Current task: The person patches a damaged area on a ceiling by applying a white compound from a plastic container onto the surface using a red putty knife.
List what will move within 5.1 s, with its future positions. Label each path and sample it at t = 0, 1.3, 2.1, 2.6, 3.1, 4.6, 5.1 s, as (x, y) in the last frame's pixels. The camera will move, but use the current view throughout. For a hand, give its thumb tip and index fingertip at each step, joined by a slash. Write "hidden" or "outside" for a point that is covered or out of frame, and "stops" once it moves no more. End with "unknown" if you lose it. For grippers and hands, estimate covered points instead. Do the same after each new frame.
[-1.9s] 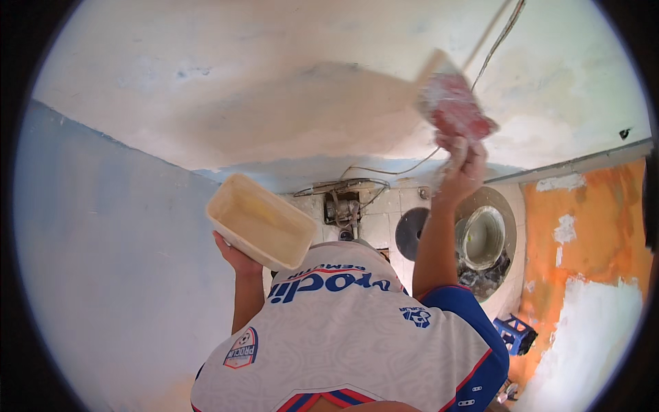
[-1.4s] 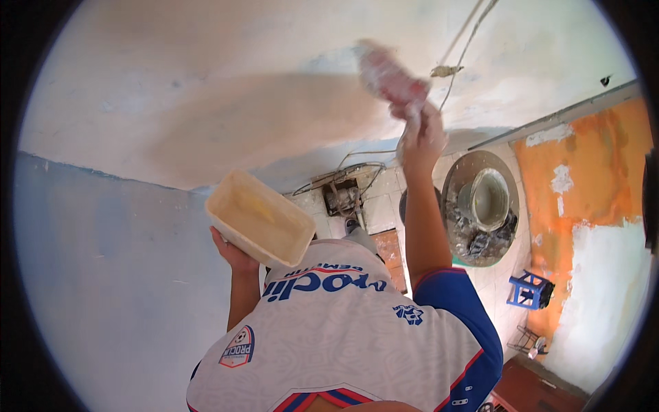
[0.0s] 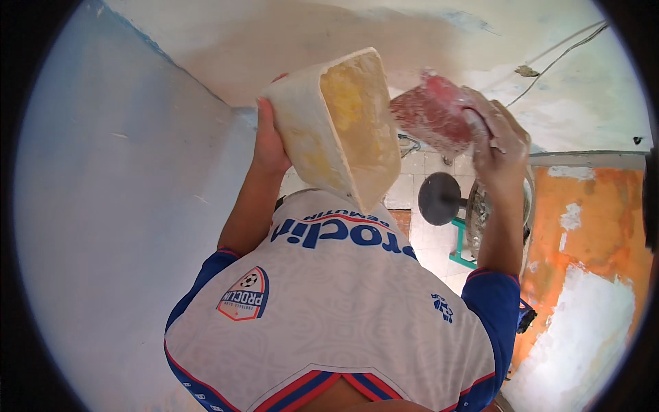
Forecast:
cream plastic container: (335, 126) (428, 169) (328, 179) (322, 161) (327, 158) stops
red putty knife: (432, 113) (521, 176) (493, 53) (479, 56) (498, 65) (505, 63) (478, 67)
left hand: (257, 96)/(292, 77) (384, 141)/(394, 136) (270, 179)/(298, 161) (264, 147)/(291, 136) (269, 147)/(296, 136) (271, 147)/(302, 139) (274, 141)/(305, 135)
right hand: (472, 112)/(468, 93) (532, 192)/(536, 180) (500, 73)/(503, 67) (495, 79)/(498, 75) (505, 86)/(507, 81) (504, 79)/(505, 77) (485, 86)/(490, 81)

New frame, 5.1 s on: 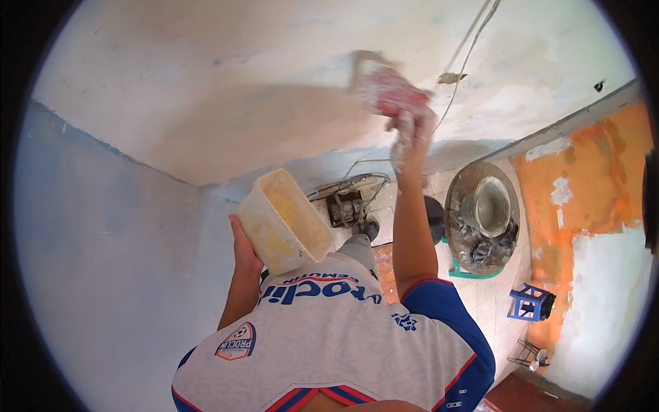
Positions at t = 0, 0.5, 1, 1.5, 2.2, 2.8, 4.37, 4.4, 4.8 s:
cream plastic container: (283, 220) (283, 219) (285, 216) (303, 209) (320, 199) (267, 197) (312, 176) (312, 176) (304, 207)
red putty knife: (394, 93) (410, 75) (459, 81) (404, 81) (446, 96) (335, 226) (449, 146) (450, 135) (406, 94)
left hand: (231, 216)/(258, 204) (229, 220)/(254, 206) (231, 219)/(256, 202) (247, 213)/(271, 196) (262, 204)/(286, 184) (191, 227)/(204, 175) (228, 198)/(242, 158) (230, 198)/(244, 159) (236, 234)/(255, 196)
right hand: (407, 110)/(412, 101) (429, 98)/(433, 92) (460, 101)/(466, 95) (436, 101)/(437, 90) (459, 115)/(463, 104) (382, 232)/(366, 216) (470, 161)/(472, 149) (466, 151)/(467, 140) (423, 107)/(424, 96)

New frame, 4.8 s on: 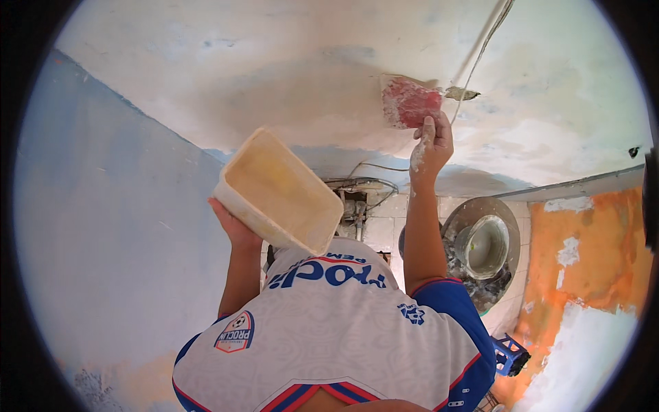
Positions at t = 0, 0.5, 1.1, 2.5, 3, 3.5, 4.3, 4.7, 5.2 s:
cream plastic container: (278, 192) (272, 190) (281, 193) (274, 203) (275, 203) (274, 204) (272, 206) stops
red putty knife: (411, 103) (407, 100) (415, 101) (417, 100) (383, 93) (443, 85) (421, 81) (387, 79) (427, 75)
left hand: (207, 199)/(236, 169) (204, 197)/(232, 169) (214, 199)/(241, 174) (210, 214)/(235, 185) (210, 214)/(236, 187) (208, 216)/(231, 187) (208, 217)/(232, 188) (207, 221)/(230, 193) (206, 221)/(229, 193)
right hand: (426, 120)/(431, 109) (434, 115)/(438, 105) (440, 114)/(441, 104) (433, 123)/(434, 116) (413, 113)/(414, 107) (444, 111)/(443, 104) (422, 110)/(423, 103) (400, 108)/(403, 99) (428, 99)/(435, 93)

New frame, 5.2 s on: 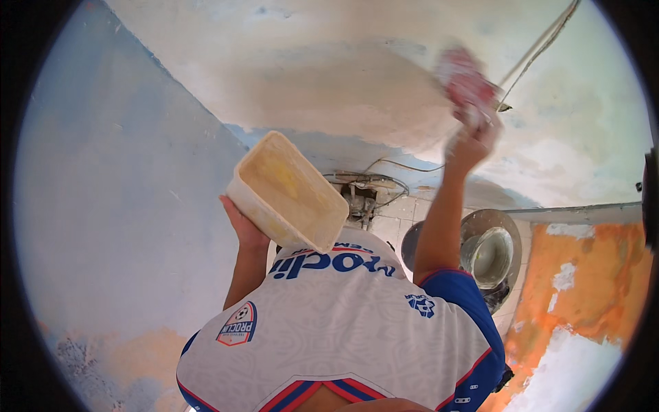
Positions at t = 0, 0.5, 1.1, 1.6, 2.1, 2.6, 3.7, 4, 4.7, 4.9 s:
cream plastic container: (287, 193) (285, 193) (288, 193) (286, 190) (290, 186) (295, 183) (302, 181) (303, 183) (302, 179) (320, 167)
red putty knife: (466, 83) (486, 94) (431, 72) (464, 97) (397, 77) (437, 69) (484, 87) (485, 90) (490, 112) (512, 175)
left hand: (220, 197)/(248, 172) (219, 197)/(248, 173) (223, 194)/(252, 171) (222, 194)/(248, 170) (225, 187)/(254, 164) (228, 186)/(257, 163) (236, 181)/(265, 160) (236, 183)/(266, 161) (235, 176)/(267, 153) (247, 156)/(283, 137)
right hand: (464, 107)/(471, 103) (479, 118)/(492, 114) (444, 102)/(451, 96) (462, 116)/(464, 110) (434, 104)/(436, 97) (447, 100)/(454, 94) (493, 117)/(500, 112) (493, 118)/(500, 113) (496, 140)/(501, 135) (510, 204)/(516, 199)

